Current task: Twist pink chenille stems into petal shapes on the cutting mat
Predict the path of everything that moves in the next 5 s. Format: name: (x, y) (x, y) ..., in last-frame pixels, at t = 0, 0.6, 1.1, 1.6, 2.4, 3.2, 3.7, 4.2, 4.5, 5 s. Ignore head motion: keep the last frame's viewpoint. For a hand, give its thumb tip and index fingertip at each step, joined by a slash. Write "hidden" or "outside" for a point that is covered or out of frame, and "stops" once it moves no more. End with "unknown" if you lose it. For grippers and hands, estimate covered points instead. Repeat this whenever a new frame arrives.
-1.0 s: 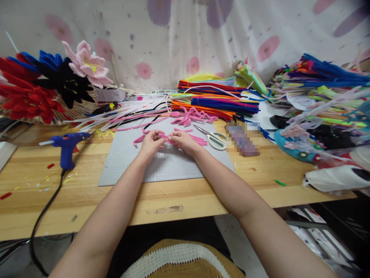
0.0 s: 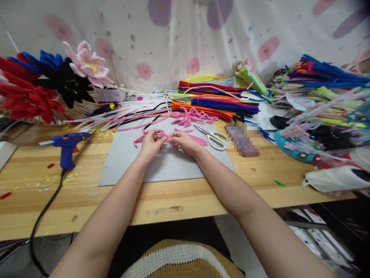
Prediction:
left hand: (170, 138)/(164, 133) (170, 139)/(164, 139) (170, 139)/(165, 139) (167, 134)/(166, 139) (167, 132)/(163, 139) (169, 135)/(163, 140) (162, 130)/(160, 137) (168, 137)/(165, 143) (167, 134)/(166, 141) (167, 133)/(164, 138)
right hand: (169, 140)/(170, 141) (166, 144)/(170, 145) (166, 142)/(170, 143) (168, 144)/(170, 145) (166, 143)/(167, 147) (164, 143)/(165, 146) (167, 140)/(171, 146) (168, 137)/(179, 142) (165, 134)/(171, 140) (164, 133)/(170, 140)

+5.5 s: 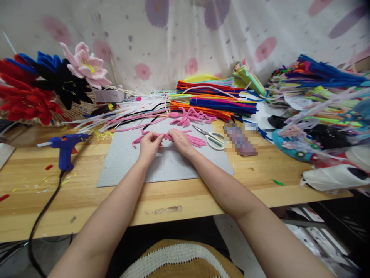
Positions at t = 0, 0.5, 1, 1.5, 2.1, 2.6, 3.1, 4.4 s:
right hand: (168, 131)/(169, 140) (165, 139)/(166, 142) (165, 140)/(165, 142) (164, 138)/(164, 141) (163, 138)/(163, 141) (163, 141)/(163, 144) (163, 139)/(164, 143) (169, 137)/(169, 141)

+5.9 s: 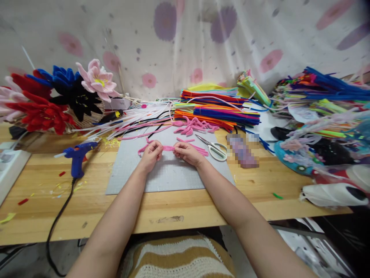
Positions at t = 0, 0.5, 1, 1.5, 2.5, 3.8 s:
left hand: (164, 145)/(160, 150) (166, 148)/(166, 142) (163, 143)/(160, 145) (166, 146)/(163, 145) (167, 143)/(164, 144) (144, 140)/(141, 139)
right hand: (174, 149)/(174, 151) (172, 150)/(172, 152) (173, 150)/(172, 153) (170, 153)/(169, 155) (169, 153)/(169, 153) (201, 134)/(194, 131)

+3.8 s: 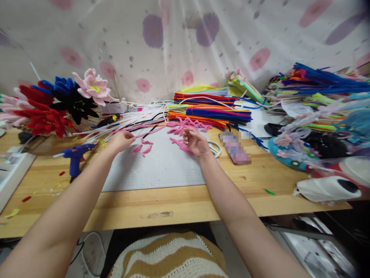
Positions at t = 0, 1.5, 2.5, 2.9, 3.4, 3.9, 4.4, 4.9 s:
bunch of short pink chenille stems: (182, 145) (177, 143) (158, 149) (160, 150) (161, 149) (162, 149) (163, 146) (167, 146)
left hand: (138, 140)/(135, 140) (143, 145)/(149, 136) (163, 144)/(161, 141) (165, 147)/(163, 145) (167, 148)/(164, 142) (166, 149)/(162, 141) (166, 149)/(159, 137) (168, 151)/(168, 137)
right hand: (190, 132)/(184, 130) (178, 144)/(180, 144) (183, 142)/(181, 141) (176, 146)/(173, 146) (169, 147)/(169, 147) (169, 149)/(169, 149) (166, 147)/(169, 149) (169, 141)/(174, 144)

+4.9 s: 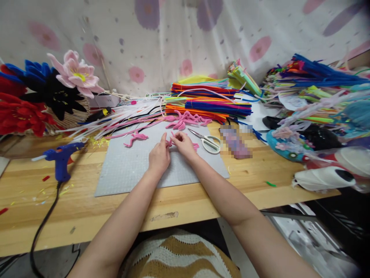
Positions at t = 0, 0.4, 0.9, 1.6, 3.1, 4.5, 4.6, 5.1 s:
bunch of short pink chenille stems: (170, 143) (173, 145) (172, 147) (181, 140) (163, 148) (164, 139) stops
left hand: (168, 148)/(167, 133) (170, 149)/(171, 135) (171, 149)/(168, 135) (172, 150)/(176, 145) (165, 145)/(166, 146) (163, 141)/(164, 141) stops
right hand: (169, 137)/(174, 139) (171, 138)/(171, 140) (168, 139)/(172, 144) (188, 123)/(186, 129) (166, 135)/(173, 139) (165, 139)/(168, 138) stops

